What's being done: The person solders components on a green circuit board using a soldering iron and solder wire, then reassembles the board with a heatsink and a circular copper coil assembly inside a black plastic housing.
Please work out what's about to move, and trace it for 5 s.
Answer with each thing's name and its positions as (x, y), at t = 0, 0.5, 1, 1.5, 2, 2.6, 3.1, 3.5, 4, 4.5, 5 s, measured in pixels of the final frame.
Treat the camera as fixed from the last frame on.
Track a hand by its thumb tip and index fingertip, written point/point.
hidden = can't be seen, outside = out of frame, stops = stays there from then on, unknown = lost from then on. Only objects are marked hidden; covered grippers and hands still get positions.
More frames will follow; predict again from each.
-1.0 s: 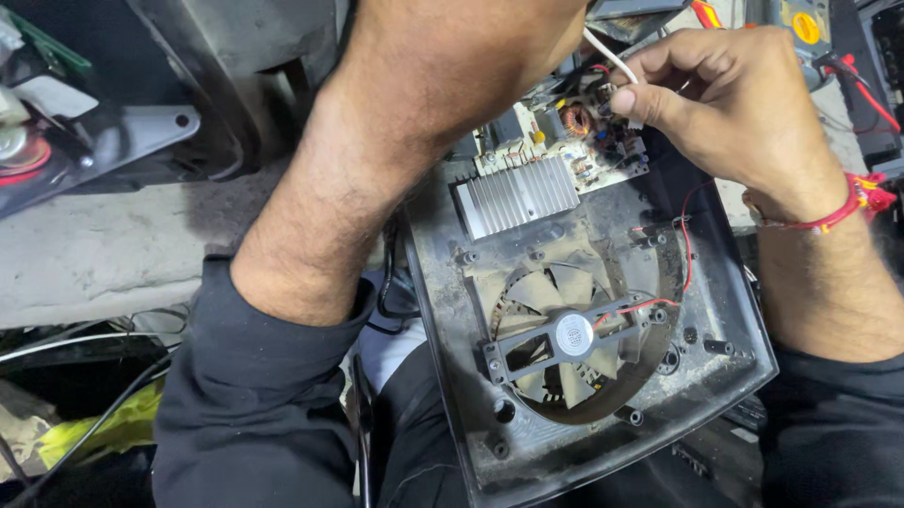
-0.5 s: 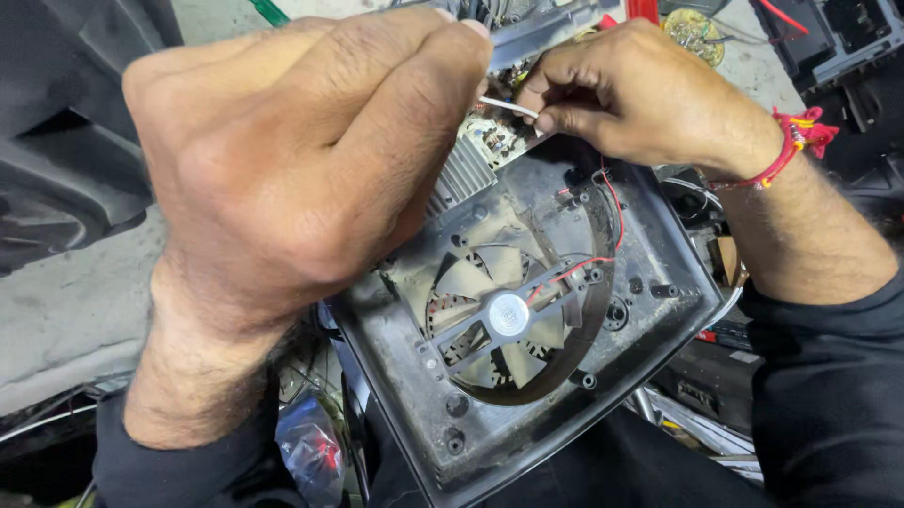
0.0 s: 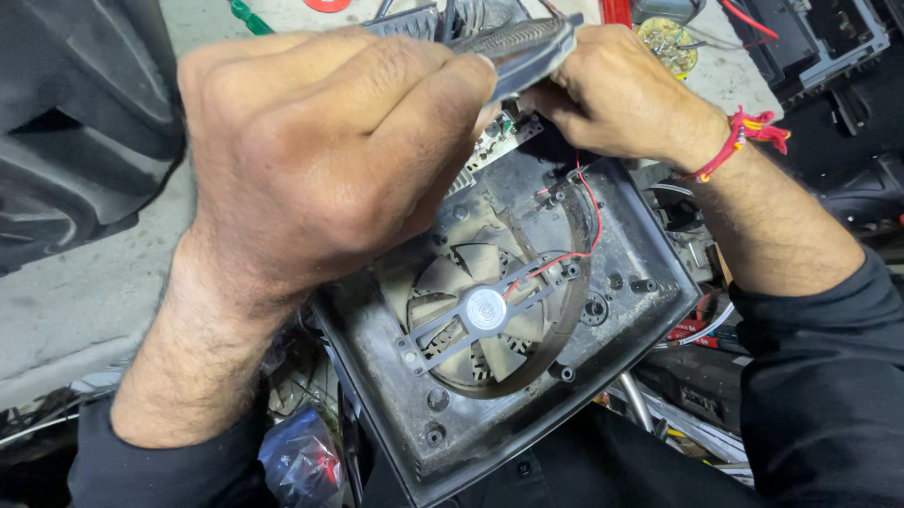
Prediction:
circular copper coil assembly: (506, 49) outside (547, 13) (513, 51) outside outside outside outside outside outside (453, 39)
left hand: (449, 97)/(464, 78) (490, 5)/outside (546, 6)/outside (504, 132)/(523, 74) (513, 61)/(515, 30) (487, 53)/(496, 7) (473, 50)/(474, 20) (467, 61)/(476, 22) (467, 60)/(473, 25) (463, 67)/(471, 30) (451, 136)/(446, 37)
right hand: (534, 103)/(522, 81) (546, 89)/(534, 82) (571, 69)/(553, 44) (554, 91)/(556, 71) (551, 81)/(553, 51) (540, 81)/(537, 69) (563, 92)/(551, 80) (561, 100)/(542, 78) (560, 119)/(537, 90) (561, 139)/(545, 115) (551, 84)/(553, 11)

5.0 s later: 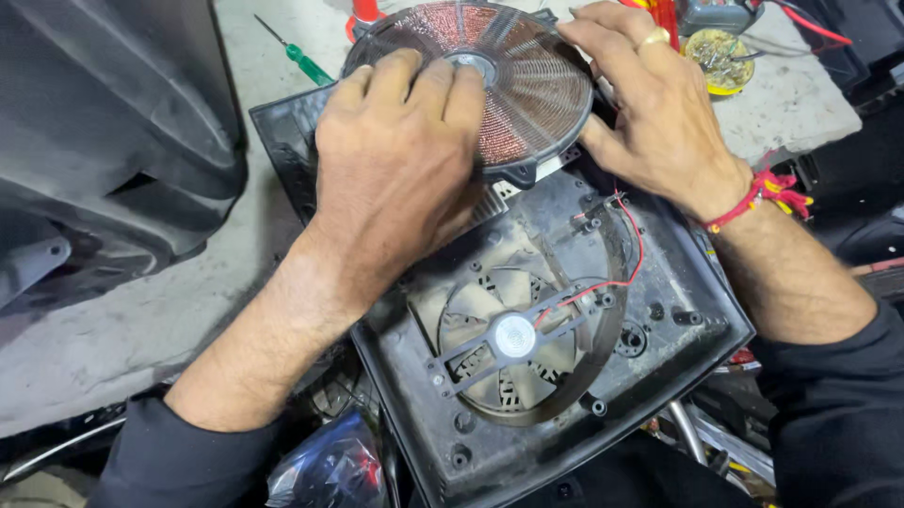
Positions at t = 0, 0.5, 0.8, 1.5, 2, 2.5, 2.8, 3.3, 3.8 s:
circular copper coil assembly: (469, 78) (453, 83) (463, 113) (482, 181) (448, 151) (457, 165) (459, 173) (459, 159) (463, 160)
left hand: (469, 171)/(459, 82) (418, 247)/(309, 111) (404, 259)/(296, 139) (382, 247)/(331, 202) (348, 220)/(319, 134) (425, 303)/(365, 136) (422, 304)/(367, 137) (416, 291)/(351, 111) (420, 291)/(353, 112)
right hand: (573, 111)/(572, 42) (585, 97)/(556, 57) (598, 140)/(572, 100) (562, 233)/(526, 204) (537, 228)/(487, 185) (565, 291)/(499, 210) outside outside outside

